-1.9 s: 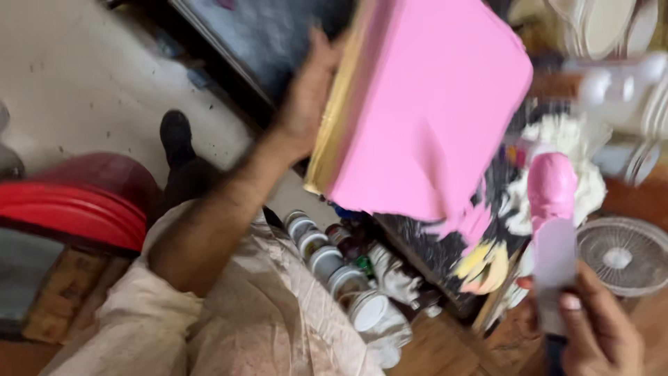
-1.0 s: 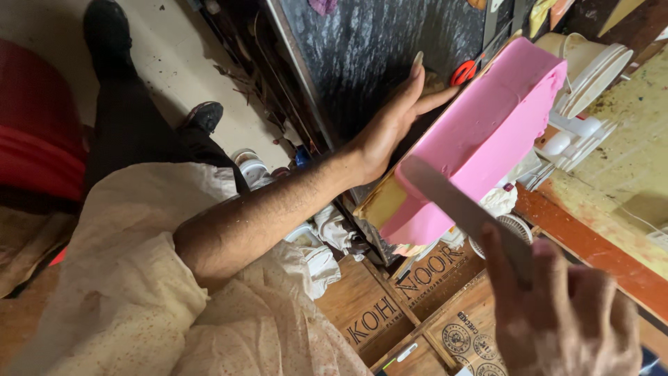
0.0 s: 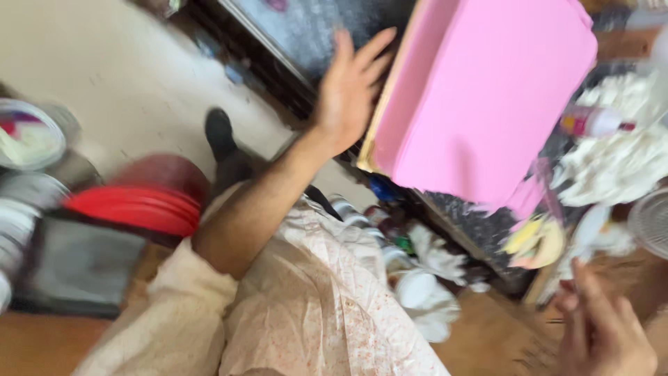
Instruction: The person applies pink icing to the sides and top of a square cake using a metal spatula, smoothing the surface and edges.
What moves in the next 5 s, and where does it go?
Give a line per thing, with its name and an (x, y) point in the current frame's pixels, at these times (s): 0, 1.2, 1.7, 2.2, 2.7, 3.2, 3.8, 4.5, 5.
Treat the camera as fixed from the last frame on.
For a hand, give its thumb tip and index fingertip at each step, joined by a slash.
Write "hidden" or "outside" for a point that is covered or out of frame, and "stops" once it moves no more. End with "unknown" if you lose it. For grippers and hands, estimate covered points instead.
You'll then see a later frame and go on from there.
square pink cake on gold board: (485, 94) (400, 75) (373, 93) (445, 83) (411, 57) (402, 73) (401, 74) (438, 92) outside
metal spatula with blue handle: (564, 277) (473, 199) (464, 242) (518, 167) (451, 134) (443, 104) (438, 165) (467, 276) (429, 208)
left hand: (334, 37)/(391, 34) (312, 133)/(336, 83) (214, 122)/(289, 77) (316, 131)/(379, 129) (312, 113)/(374, 110) (313, 105)/(379, 109) (302, 67)/(349, 68) (328, 139)/(342, 90) (368, 191)/(388, 143)
right hand: (571, 295)/(580, 266) (459, 221)/(473, 205) (467, 256)/(467, 238) (599, 214)/(568, 171) (518, 169)/(463, 142) (475, 136)/(428, 124) (475, 183)/(442, 164) (450, 287)/(459, 281) (418, 230)/(436, 213)

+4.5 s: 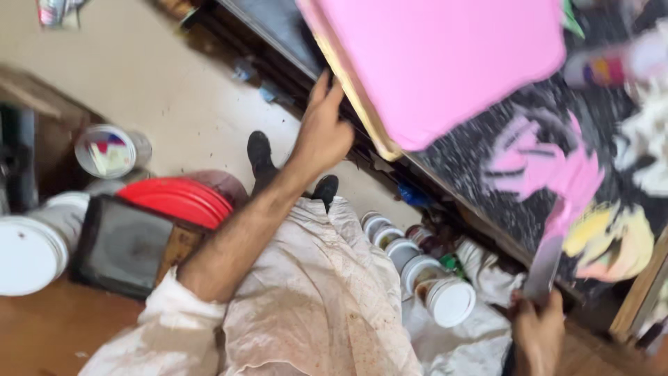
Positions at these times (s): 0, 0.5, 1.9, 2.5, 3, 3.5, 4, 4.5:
square pink cake on gold board: (444, 52) outside (381, 14) (356, 40) (362, 68) (448, 31) (418, 21) (408, 12)
metal spatula with blue handle: (541, 277) (476, 199) (459, 173) (508, 203) (465, 231) outside outside outside
left hand: (336, 127)/(342, 74) (398, 187)/(412, 131) (244, 17)/(280, 11) (236, 19)/(306, 2) outside (328, 18)/outside (336, 18)/(400, 3) (331, 14)/(377, 5)
right hand: (519, 292)/(531, 285) (468, 228)/(486, 205) (436, 194)/(459, 171) (498, 220)/(512, 206) (467, 250)/(465, 233) outside outside outside

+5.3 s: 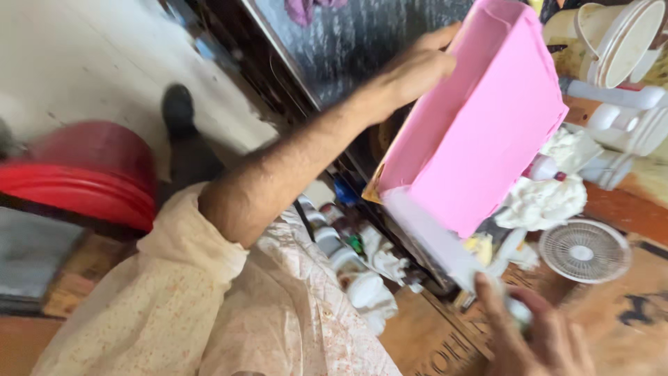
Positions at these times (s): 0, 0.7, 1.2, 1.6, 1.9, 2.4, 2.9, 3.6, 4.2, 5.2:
square pink cake on gold board: (480, 120) (382, 83) (391, 111) (363, 102) (405, 133) (463, 139) (443, 102) (440, 108) (432, 107) (431, 88)
metal spatula with blue handle: (464, 266) (439, 243) (438, 255) (443, 230) (414, 250) (547, 255) (493, 132) (479, 126) (448, 186) (453, 225)
left hand: (455, 41)/(457, 20) (315, 210)/(342, 187) (363, 212)/(382, 194) (289, 152)/(310, 123) (297, 144)/(329, 100) (336, 141)/(386, 146) (344, 129)/(396, 138) (346, 124)/(400, 132) (345, 75)/(395, 81) (380, 153)/(362, 97)
right hand: (510, 331)/(489, 284) (425, 256)/(438, 251) (428, 265)/(442, 259) (436, 248)/(444, 233) (415, 259)/(414, 245) (563, 281)/(568, 245) (547, 166)/(507, 140) (507, 177)/(472, 151) (480, 213)/(453, 188) (441, 231)/(452, 227)

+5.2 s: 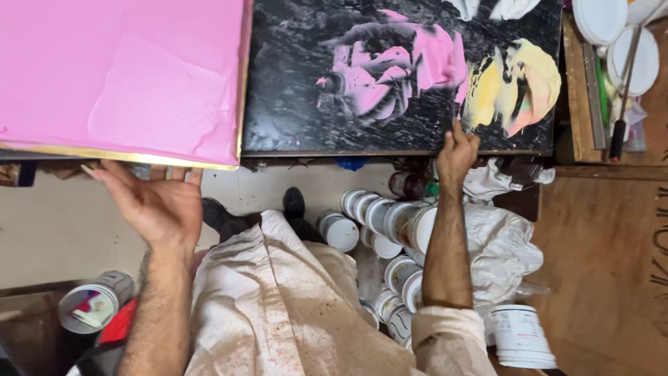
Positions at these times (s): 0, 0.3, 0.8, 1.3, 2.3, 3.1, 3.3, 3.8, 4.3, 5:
square pink cake on gold board: (120, 73) (120, 60) (132, 101) (144, 125) (174, 128) (206, 64) (205, 58) (215, 64) (209, 53) (184, 97)
metal spatula with blue handle: (455, 117) (412, 127) (409, 130) (363, 186) (374, 189) (195, 14) outside outside (245, 172) (448, 137)
left hand: (92, 180)/(101, 140) (75, 175)/(93, 137) (2, 172)/(48, 119) outside/(45, 115) (5, 170)/(49, 121) (133, 88)/(194, 42) (135, 82)/(200, 35) (147, 83)/(203, 54) (140, 76)/(182, 36) (90, 183)/(156, 147)
right hand: (449, 135)/(458, 119) (412, 148)/(417, 132) (419, 152)/(412, 134) (371, 196)/(364, 182) (377, 195)/(372, 183) (221, 3)/(188, 3) outside outside (262, 171)/(230, 159) (445, 154)/(450, 135)

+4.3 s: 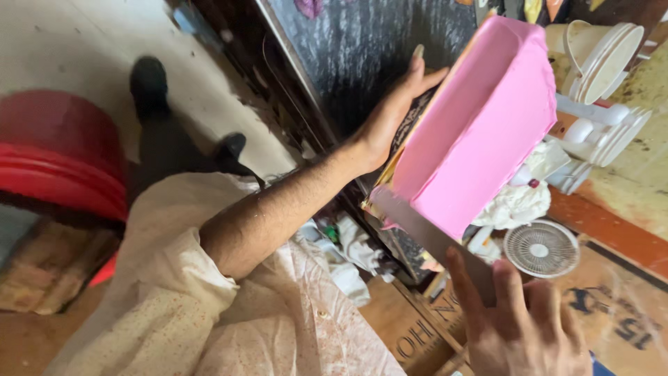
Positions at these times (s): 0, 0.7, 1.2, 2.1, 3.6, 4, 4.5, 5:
square pink cake on gold board: (475, 131) (373, 74) (356, 24) (343, 54) (450, 97) (455, 98) (457, 116) (466, 110)
metal spatula with blue handle: (464, 263) (421, 235) (401, 216) (415, 230) (494, 142) (461, 183) (490, 163) (462, 203)
left hand: (417, 68)/(452, 70) (300, 95)/(322, 84) (271, 102)/(301, 78) (242, 100)/(321, 87) (351, 117)/(401, 131) (351, 112)/(405, 128) (357, 102)/(415, 120) (372, 66)/(419, 70)
right hand: (488, 284)/(463, 245) (411, 242)/(423, 236) (393, 232)/(398, 220) (408, 246)/(415, 236) (543, 184)/(511, 155) (521, 224)/(470, 189) (522, 212)/(484, 182) (506, 242)/(475, 214)

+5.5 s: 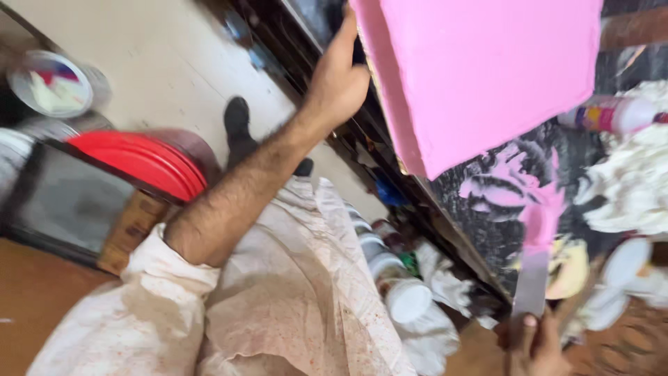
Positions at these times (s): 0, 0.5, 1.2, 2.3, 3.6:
square pink cake on gold board: (480, 68) (453, 35) outside outside (468, 2)
metal spatula with blue handle: (530, 292) (515, 242) (431, 191) (464, 200) (453, 165)
left hand: (364, 68)/(363, 10) (399, 232)/(428, 194) (374, 172)/(406, 146) (325, 93)/(328, 81) (332, 6)/outside
right hand: (523, 314)/(526, 300) (467, 252)/(503, 249) (421, 214)/(438, 205) (444, 215)/(466, 202) (449, 194)/(465, 177)

